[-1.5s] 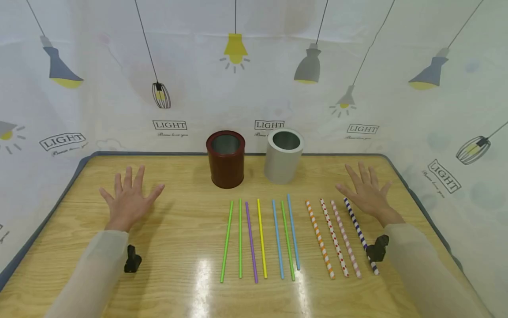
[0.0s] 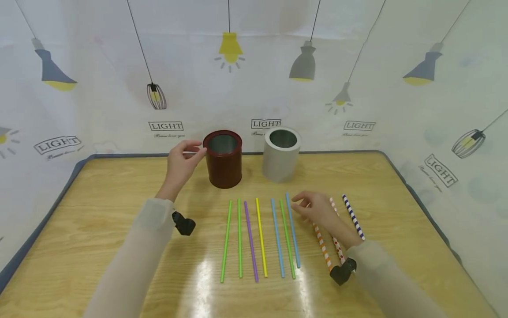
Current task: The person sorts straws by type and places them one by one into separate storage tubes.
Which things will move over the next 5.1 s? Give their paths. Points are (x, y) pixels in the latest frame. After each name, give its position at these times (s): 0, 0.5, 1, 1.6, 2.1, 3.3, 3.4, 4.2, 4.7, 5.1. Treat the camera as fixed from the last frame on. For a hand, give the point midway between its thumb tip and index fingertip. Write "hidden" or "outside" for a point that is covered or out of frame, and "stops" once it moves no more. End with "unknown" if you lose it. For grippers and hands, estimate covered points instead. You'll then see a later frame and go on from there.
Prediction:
light blue plastic straw: (293, 229) (293, 229) (292, 230) (295, 229) (296, 229) (302, 218) (302, 217) (279, 180) (259, 157) (249, 134)
right hand: (291, 202) (289, 212) (290, 217) (292, 217) (293, 219) (298, 204) (298, 203) (276, 171) (258, 148) (249, 130)

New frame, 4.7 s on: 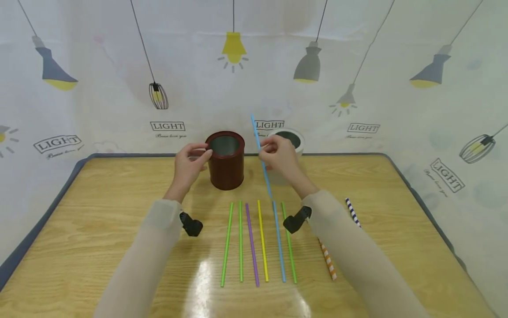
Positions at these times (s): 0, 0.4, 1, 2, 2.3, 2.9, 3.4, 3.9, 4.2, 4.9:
light blue plastic straw: (262, 159) (252, 136) (239, 109) (243, 126) (238, 133) (234, 138) (232, 140) (213, 149) stops
right hand: (261, 150) (252, 131) (241, 106) (246, 122) (241, 127) (238, 131) (234, 138) (234, 137) (235, 136) (239, 143)

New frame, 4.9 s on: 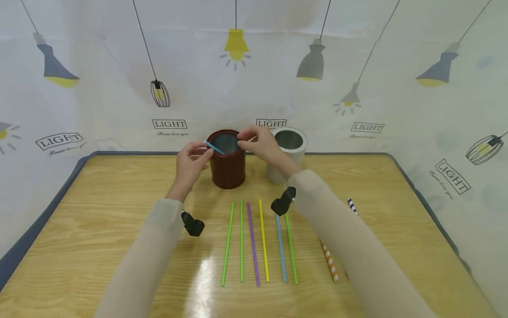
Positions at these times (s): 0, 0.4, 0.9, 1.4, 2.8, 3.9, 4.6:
green plastic straw: (291, 242) (291, 242) (291, 242) (291, 242) (292, 242) (299, 241) (304, 231)
right hand: (241, 142) (248, 157) (271, 182) (287, 201) (286, 218) (289, 219) (294, 208)

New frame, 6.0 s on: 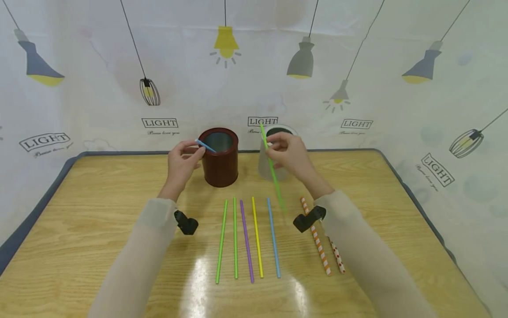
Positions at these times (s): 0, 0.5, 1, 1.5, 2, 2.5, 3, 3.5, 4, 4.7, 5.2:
green plastic straw: (273, 170) (258, 148) (247, 124) (236, 109) (230, 120) (224, 135) (219, 139) (212, 142) (206, 143) stops
right hand: (266, 147) (255, 127) (249, 107) (241, 93) (233, 104) (226, 125) (222, 140) (217, 147) (218, 146) (229, 145) (240, 154)

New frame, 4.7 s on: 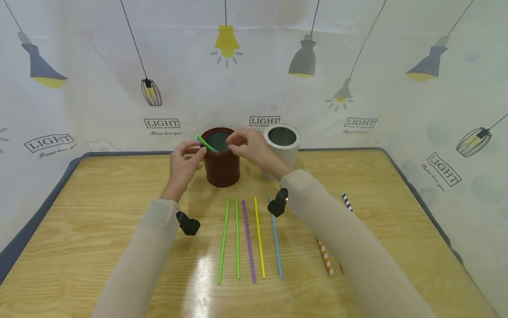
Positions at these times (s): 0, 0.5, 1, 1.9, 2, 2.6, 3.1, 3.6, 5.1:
light blue plastic straw: (276, 238) (276, 238) (276, 238) (276, 238) (276, 238) (276, 238) (276, 236) (281, 234) (286, 224)
right hand: (230, 145) (242, 154) (261, 172) (280, 206) (280, 210) (274, 216) (273, 218) (274, 217) (278, 209)

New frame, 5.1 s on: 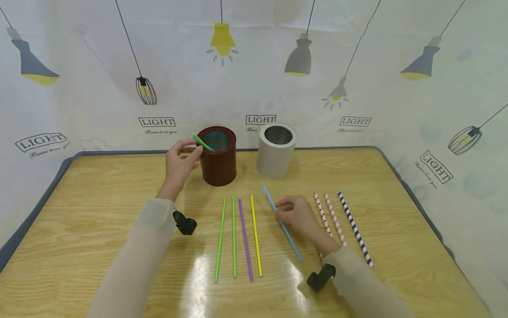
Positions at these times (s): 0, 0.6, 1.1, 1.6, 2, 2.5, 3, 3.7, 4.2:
light blue plastic straw: (283, 223) (278, 207) (267, 182) (254, 163) (243, 139) (229, 112) (223, 104) (214, 129) (210, 137)
right hand: (275, 208) (271, 189) (262, 167) (251, 148) (241, 127) (231, 102) (224, 96) (215, 124) (214, 141)

